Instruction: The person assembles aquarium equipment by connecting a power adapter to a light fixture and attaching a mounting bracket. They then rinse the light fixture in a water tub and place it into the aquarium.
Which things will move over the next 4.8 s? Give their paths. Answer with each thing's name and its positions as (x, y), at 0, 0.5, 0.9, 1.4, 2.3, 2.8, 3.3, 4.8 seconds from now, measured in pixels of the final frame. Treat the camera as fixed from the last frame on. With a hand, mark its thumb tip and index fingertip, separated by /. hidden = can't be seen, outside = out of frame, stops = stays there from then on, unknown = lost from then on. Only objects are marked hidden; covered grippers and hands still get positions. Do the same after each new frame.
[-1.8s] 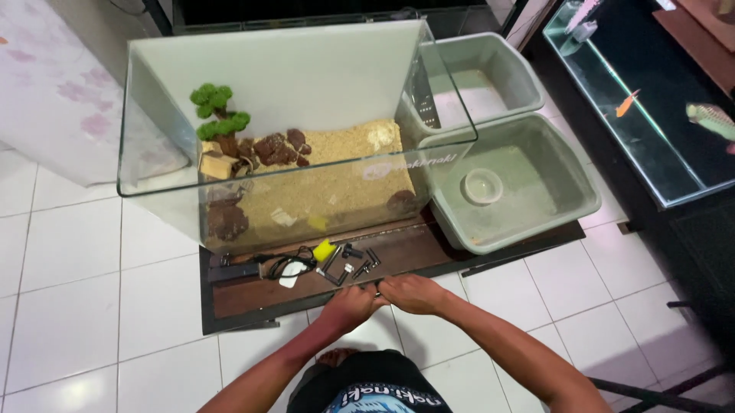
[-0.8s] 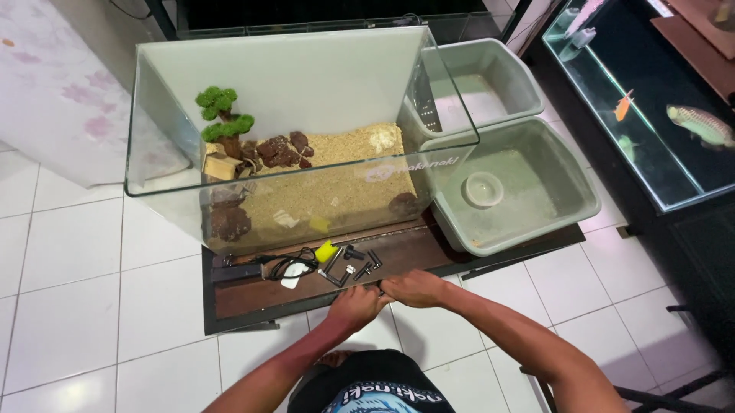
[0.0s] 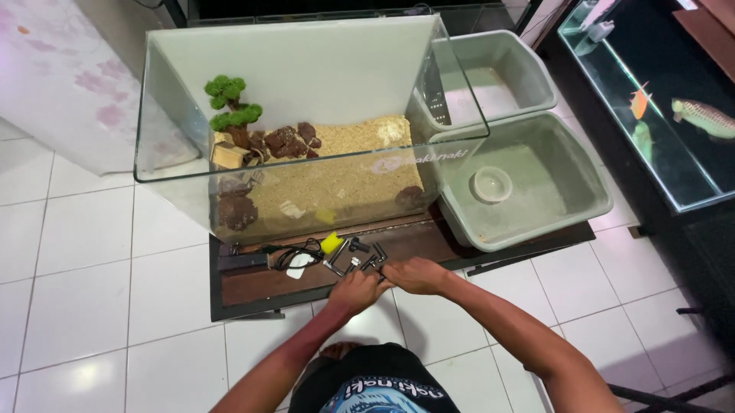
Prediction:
bunch of small black pipe fittings: (370, 252) (370, 252) (370, 252) (384, 250) (379, 250) (357, 257) (356, 256) (354, 246)
left hand: (394, 284)/(370, 282) (349, 242)/(341, 253) (365, 249)/(363, 253) (380, 245)/(373, 253) (353, 250)/(351, 250) (338, 278)/(332, 265) (344, 282)/(335, 265) (351, 281)/(346, 272)
right hand: (392, 277)/(390, 274) (399, 240)/(399, 244) (386, 246)/(390, 238) (386, 256)/(386, 241) (384, 257)/(384, 238) (350, 278)/(358, 236) (358, 268)/(367, 251) (359, 251)/(354, 239)

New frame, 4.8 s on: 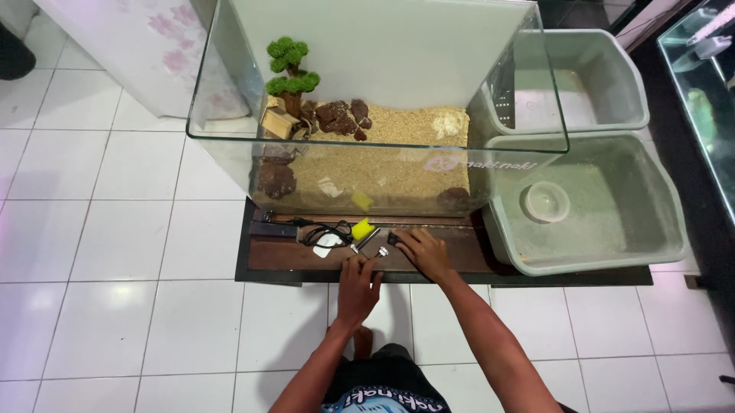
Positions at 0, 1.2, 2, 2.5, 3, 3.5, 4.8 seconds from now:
bunch of small black pipe fittings: (395, 241) (418, 250) (436, 255) (515, 282) (571, 198) (565, 106) (514, 83)
left hand: (381, 271)/(377, 261) (410, 245)/(416, 244) (440, 244)/(444, 241) (525, 264)/(527, 260) (579, 181)/(574, 178) (564, 92)/(551, 93) (526, 83)/(521, 84)
right hand: (395, 242)/(392, 230) (426, 238)/(432, 225) (466, 251)/(454, 236) (551, 281)/(546, 263) (597, 189)/(598, 177) (557, 107)/(568, 89) (546, 67)/(538, 66)

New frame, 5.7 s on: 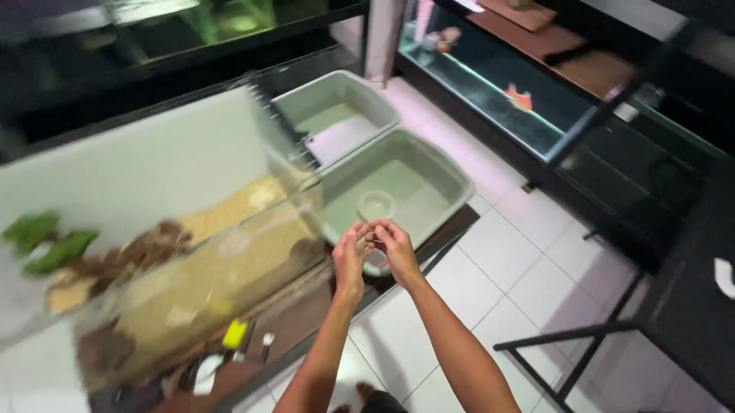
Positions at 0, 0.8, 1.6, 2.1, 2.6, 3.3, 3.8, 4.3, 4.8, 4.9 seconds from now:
black aquarium filter with power cord: outside outside (94, 380) (89, 399) outside (104, 399) (128, 406) (107, 404) (96, 410) (97, 408)
L-shaped translucent filter tube: (248, 348) hidden (230, 320) (240, 309) (235, 350) (197, 329) (180, 333) (184, 319) (199, 332) (198, 332)
left hand: (352, 230)/(360, 223) (180, 382)/(187, 361) (114, 355)/(99, 387) (119, 379)/(86, 407) (137, 400)/outside (184, 363)/(143, 331) (205, 371)/(184, 328) (187, 366)/(166, 328) (184, 377)/(142, 335) (186, 379)/(144, 335)
right hand: (376, 226)/(369, 222) (216, 349)/(208, 343) (231, 332)/(233, 325) (243, 304)/(242, 305) (220, 322)/(229, 328) (188, 344)/(174, 320) (189, 336)/(162, 331) (189, 335)/(178, 317) (198, 339)/(183, 336) (197, 339)/(182, 336)

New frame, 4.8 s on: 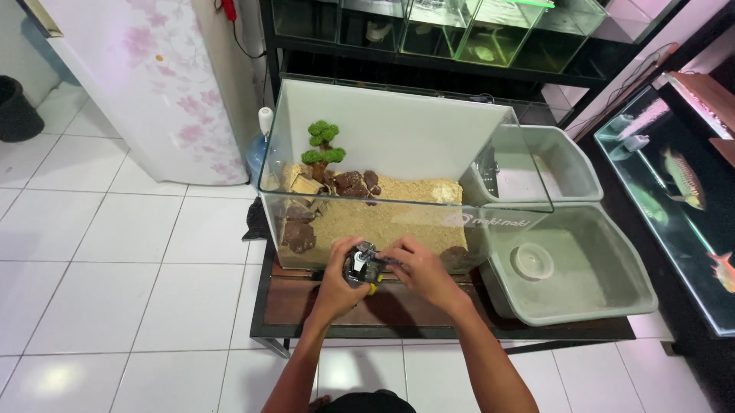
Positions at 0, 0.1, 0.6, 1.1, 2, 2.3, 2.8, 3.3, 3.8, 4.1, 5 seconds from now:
black aquarium filter with power cord: (363, 265) (362, 264) (363, 263) (365, 263) (368, 274) (368, 272) (357, 267) (338, 272) (325, 268) (326, 268) (337, 268)
yellow filter sponge: (371, 288) (371, 288) (371, 288) (371, 288) (371, 288) (371, 288) (371, 288) (371, 288) (371, 288) (371, 291) (337, 267)
L-shaped translucent filter tube: (386, 262) (385, 261) (380, 259) (381, 262) hidden hidden (371, 258) (355, 256) (340, 255) (342, 257) hidden
left hand: (366, 285)/(363, 237) (365, 287)/(363, 238) (368, 286)/(363, 232) (370, 286)/(363, 231) (381, 297)/(365, 239) (380, 294)/(370, 240) (364, 289)/(354, 241) (351, 285)/(338, 257) (337, 282)/(316, 253) (334, 282)/(312, 254) (348, 284)/(330, 241)
right hand: (388, 266)/(382, 257) (388, 265)/(382, 256) (390, 260)/(382, 254) (388, 265)/(383, 259) (373, 276)/(369, 261) (373, 276)/(373, 266) (359, 274)/(353, 251) (353, 265)/(343, 261) (377, 288)/(366, 272) (378, 295)/(372, 281) (365, 260)/(342, 256)

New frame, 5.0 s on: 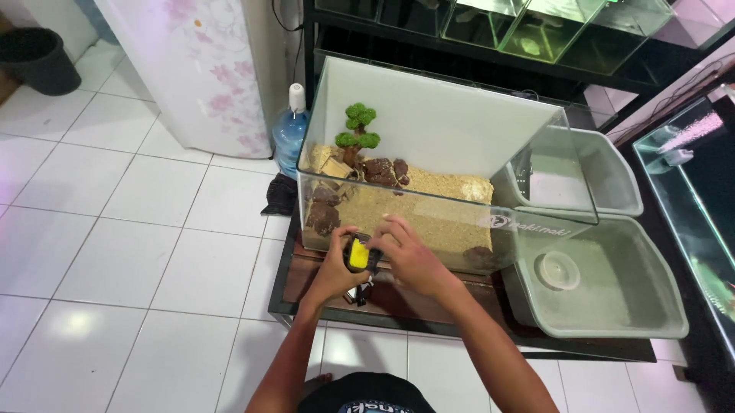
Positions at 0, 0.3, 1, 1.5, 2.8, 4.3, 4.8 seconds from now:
black aquarium filter with power cord: (361, 255) (361, 255) (334, 252) (353, 267) (377, 284) (398, 266) (488, 296)
yellow filter sponge: (359, 254) (358, 257) (324, 257) (343, 269) (365, 291) (386, 270) (490, 300)
white filter lid: (354, 294) (354, 294) (357, 283) (392, 275) (376, 282) (401, 254) (526, 298)
L-shaped translucent filter tube: hidden hidden (352, 243) (372, 265) hidden (426, 247) (515, 289)
left hand: (370, 272)/(356, 227) (367, 272)/(356, 231) (346, 269)/(327, 233) (356, 284)/(351, 240) (379, 304)/(387, 245) (405, 270)/(393, 237) (499, 306)/(494, 273)
right hand: (390, 251)/(368, 243) (373, 267)/(365, 263) (368, 290)/(366, 272) (402, 283)/(404, 259) (397, 276)/(378, 253) (353, 276)/(367, 256) (509, 321)/(509, 301)

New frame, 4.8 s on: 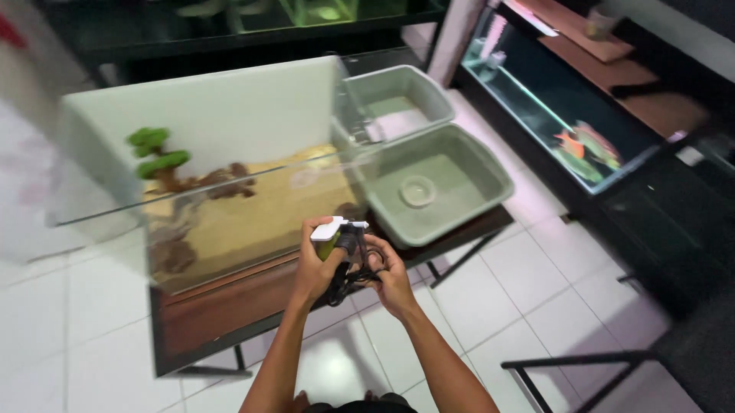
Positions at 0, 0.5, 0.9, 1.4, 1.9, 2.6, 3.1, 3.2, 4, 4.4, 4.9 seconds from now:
black aquarium filter with power cord: (339, 244) (453, 212) (448, 147) (397, 93) (368, 106) stops
yellow filter sponge: (325, 247) (441, 209) (439, 145) hidden hidden hidden (367, 105) (367, 105) (367, 105) hidden hidden
white filter lid: (327, 229) (441, 195) (437, 136) (387, 87) hidden hidden hidden hidden hidden hidden hidden
L-shaped translucent filter tube: (357, 226) (468, 195) (457, 127) hidden hidden hidden hidden hidden hidden hidden hidden
left hand: (343, 248)/(330, 222) (457, 210)/(449, 186) (450, 149)/(440, 130) (399, 92)/(379, 84) (367, 102)/(349, 103) (385, 86)/(378, 78) (445, 115)/(447, 112) (449, 125)/(451, 121) (352, 221)/(352, 213) (225, 252)/(229, 240) (174, 167)/(180, 153)
right hand: (368, 255)/(365, 238) (471, 237)/(475, 226) (470, 148)/(467, 133) (390, 107)/(403, 78) (363, 103)/(372, 99) (387, 87)/(384, 80) (450, 112)/(444, 112) (454, 124)/(448, 123) (356, 221)/(348, 217) (228, 254)/(219, 247) (174, 173)/(168, 159)

